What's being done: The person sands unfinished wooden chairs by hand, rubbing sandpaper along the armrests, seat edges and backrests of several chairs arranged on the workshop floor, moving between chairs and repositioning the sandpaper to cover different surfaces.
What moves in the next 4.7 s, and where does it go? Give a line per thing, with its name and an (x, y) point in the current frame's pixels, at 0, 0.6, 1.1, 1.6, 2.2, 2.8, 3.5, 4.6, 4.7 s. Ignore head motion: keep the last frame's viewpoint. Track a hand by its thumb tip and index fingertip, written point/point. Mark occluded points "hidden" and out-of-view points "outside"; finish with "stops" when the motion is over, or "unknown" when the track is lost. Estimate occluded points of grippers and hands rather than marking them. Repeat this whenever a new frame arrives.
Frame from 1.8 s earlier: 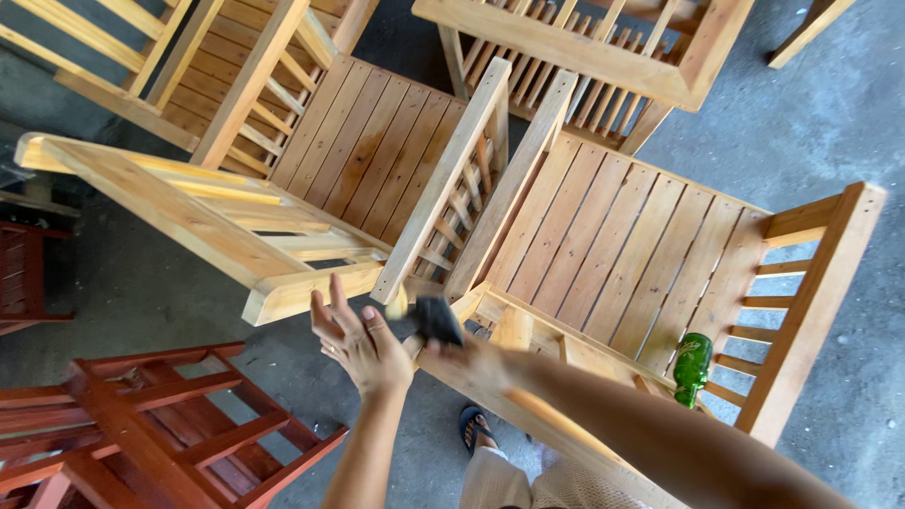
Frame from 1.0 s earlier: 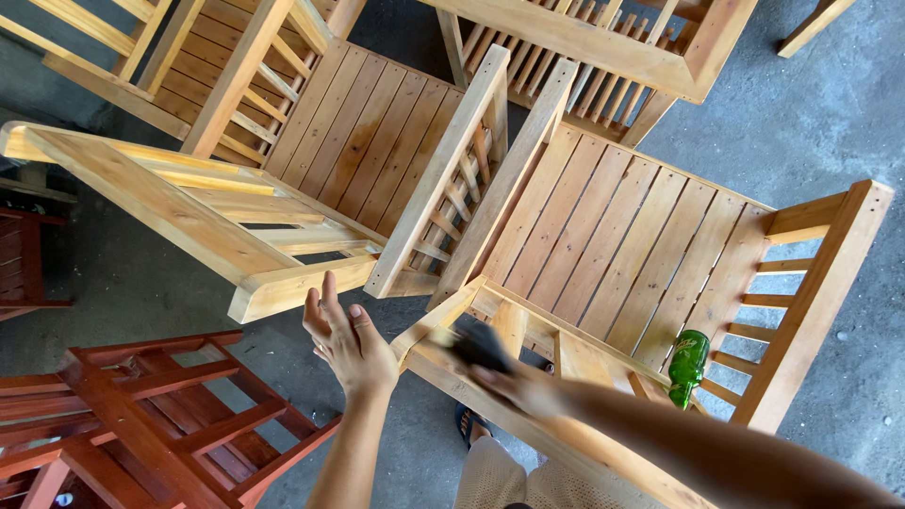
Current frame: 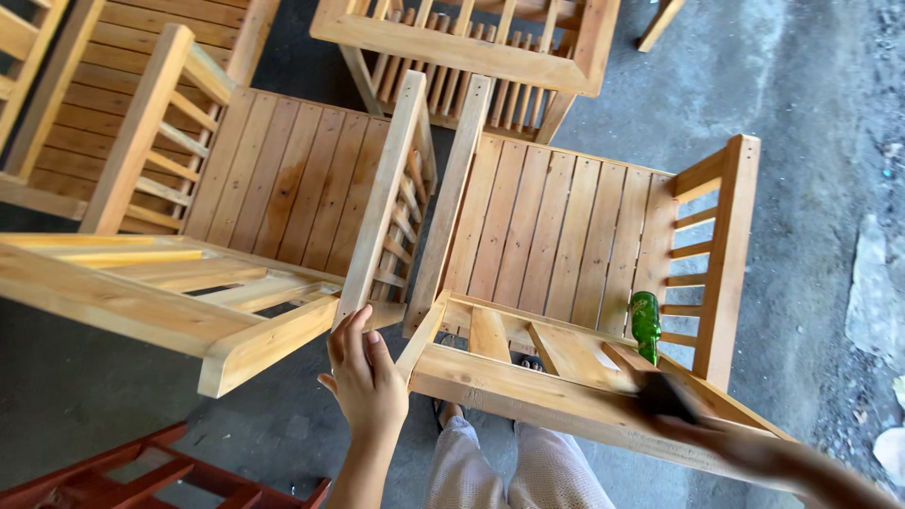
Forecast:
folded dark sandpaper with tan backing: (662, 396) (574, 360) (488, 332) (485, 324) (586, 382) (723, 390) (692, 387) (678, 392) (673, 398)
left hand: (374, 334)/(370, 307) (487, 316)/(486, 284) (475, 320)/(479, 279) (465, 297)/(476, 268) (517, 304)/(526, 285) (604, 324)/(607, 297) (641, 339)/(628, 305) (593, 323)/(594, 294) (579, 321)/(580, 291)
right hand: (649, 418)/(648, 430) (576, 383)/(573, 393) (494, 373)/(496, 366) (477, 372)/(492, 374) (558, 403)/(602, 354) (702, 408)/(715, 364) (690, 416)/(715, 375) (672, 402)/(685, 359) (665, 406)/(692, 362)

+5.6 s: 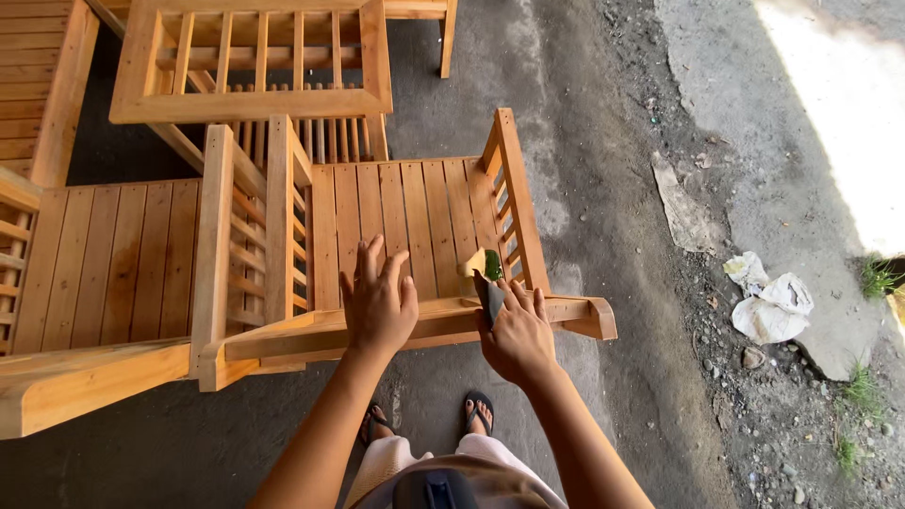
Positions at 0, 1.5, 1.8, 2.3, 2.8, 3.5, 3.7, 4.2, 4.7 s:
folded dark sandpaper with tan backing: (486, 286) (443, 316) (446, 323) (412, 346) (330, 346) (347, 311) (362, 343) (308, 318) (315, 350)
left hand: (406, 280)/(401, 258) (293, 294)/(294, 272) (243, 307)/(235, 294) (247, 326)/(250, 306) (245, 319)/(247, 305) (258, 301)/(254, 283) (264, 301)/(254, 278) (277, 299)/(281, 282) (273, 286)/(276, 271)
right hand: (486, 325)/(494, 290) (452, 355)/(469, 312) (449, 348)/(448, 307) (411, 364)/(404, 327) (355, 377)/(340, 334) (378, 363)/(362, 310) (360, 364)/(333, 305) (337, 363)/(316, 318) (334, 357)/(303, 307)

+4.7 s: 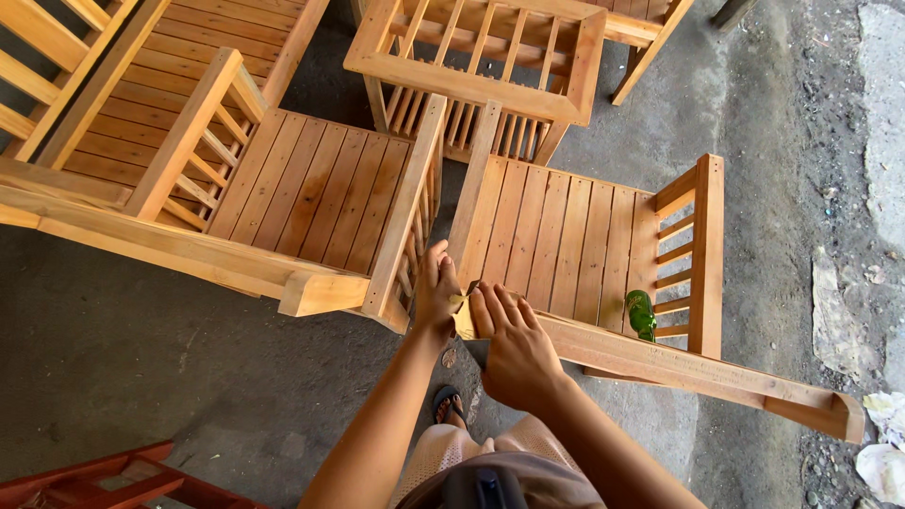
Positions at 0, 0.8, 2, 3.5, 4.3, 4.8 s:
folded dark sandpaper with tan backing: (470, 327) (492, 326) (492, 284) (521, 309) (535, 321) (559, 348)
left hand: (444, 253)/(446, 240) (449, 254)/(451, 244) (441, 257)/(433, 239) (484, 248)/(490, 241) (504, 254)/(506, 246) (533, 263)/(534, 251)
right hand: (484, 340)/(473, 283) (494, 340)/(482, 282) (512, 345)/(505, 289) (551, 358)/(554, 311) (571, 361)/(572, 314) (588, 374)/(591, 309)

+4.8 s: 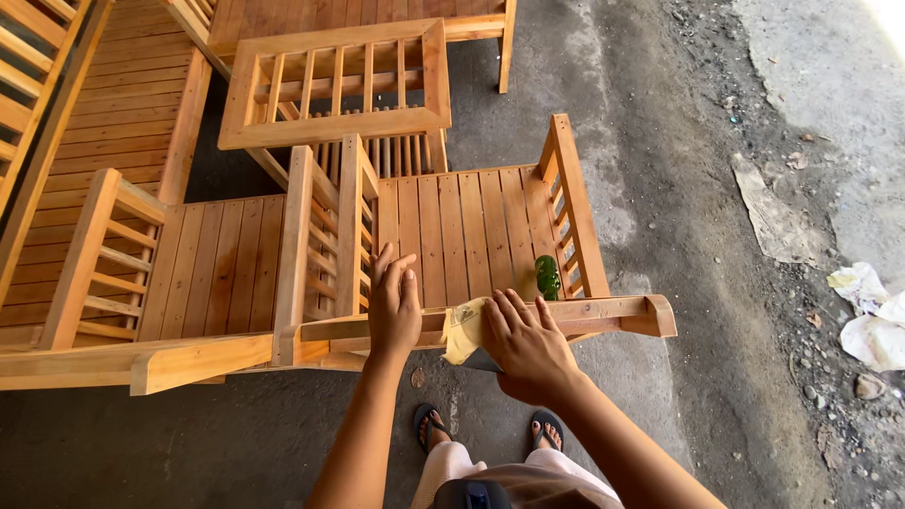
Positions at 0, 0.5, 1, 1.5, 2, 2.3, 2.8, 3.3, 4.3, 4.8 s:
folded dark sandpaper with tan backing: (467, 336) (471, 300) (477, 304) (507, 331) (515, 293) (528, 297) (538, 291) (560, 312) (539, 278) (536, 290)
left hand: (411, 269)/(415, 258) (422, 254)/(424, 243) (439, 257)/(442, 246) (447, 255)/(451, 244) (467, 263)/(472, 253) (475, 266)/(469, 258) (471, 265)/(463, 259) (469, 264)/(463, 259) (464, 259)/(460, 252) (428, 271)/(437, 251)
right hand: (500, 351)/(484, 292) (508, 336)/(505, 283) (514, 338)/(511, 288) (558, 356)/(531, 298) (513, 322)/(524, 306) (523, 318)/(534, 296) (541, 317)/(548, 299) (555, 318)/(560, 283) (544, 306)/(557, 279) (537, 301)/(533, 273)

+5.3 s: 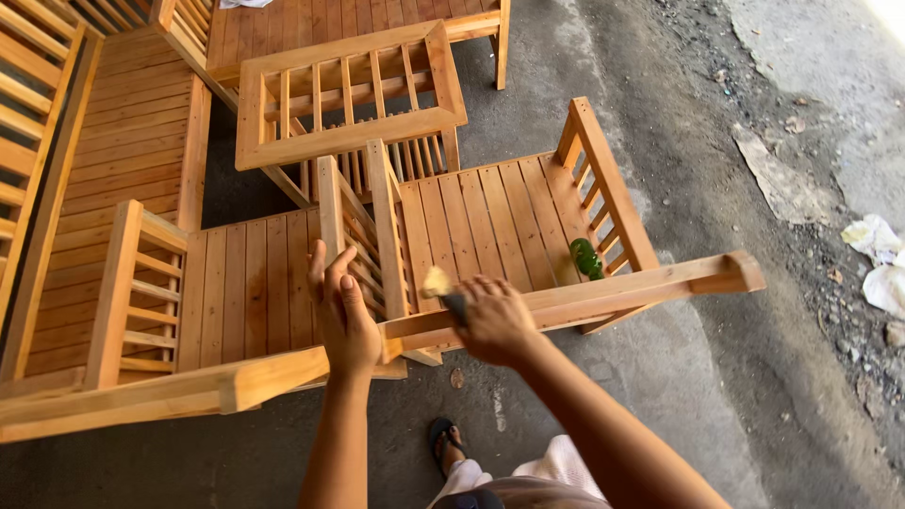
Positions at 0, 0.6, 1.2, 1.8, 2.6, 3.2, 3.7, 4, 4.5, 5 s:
folded dark sandpaper with tan backing: (447, 294) (460, 300) (561, 279) (568, 347) (456, 326) (460, 327) (463, 326) (464, 331) (458, 333) (477, 316)
left hand: (347, 278)/(356, 251) (373, 262)/(392, 246) (415, 236)/(436, 229) (467, 259)/(490, 268) (459, 293)/(490, 293) (460, 274)/(489, 288) (461, 274)/(489, 289) (458, 277)/(486, 291) (455, 284)/(484, 293) (452, 289)/(481, 292)
right hand: (455, 322)/(457, 283) (494, 339)/(483, 285) (578, 322)/(590, 266) (535, 338)/(532, 336) (443, 306)/(450, 304) (432, 312)/(416, 306) (433, 309)/(417, 302) (434, 311)/(418, 302) (433, 314)/(413, 304) (459, 298)/(441, 288)

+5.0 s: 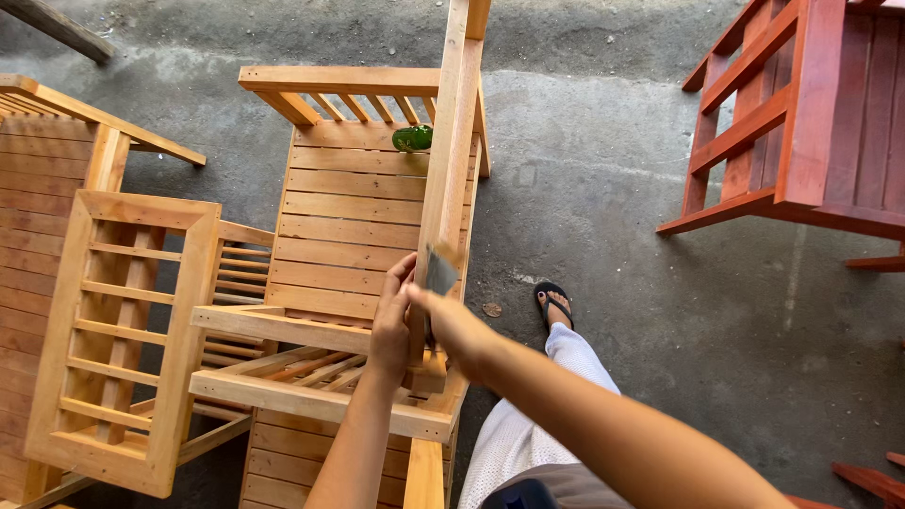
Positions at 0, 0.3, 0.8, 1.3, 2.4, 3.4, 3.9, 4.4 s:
folded dark sandpaper with tan backing: (441, 269) (439, 321) (416, 284) (410, 287) (452, 168) (459, 103) (480, 78) (494, 189)
left hand: (404, 284)/(418, 256) (403, 287)/(413, 257) (394, 283)/(402, 256) (391, 282)/(401, 255) (398, 298)/(405, 273) (420, 145)/(424, 120) (417, 149)/(414, 124) (430, 143)/(425, 119)
right hand: (416, 280)/(400, 297) (407, 307)/(408, 304) (392, 304)/(392, 345) (388, 289)/(393, 279) (430, 163)/(423, 172) (439, 101)/(416, 108) (475, 86)/(469, 63) (454, 202)/(445, 159)

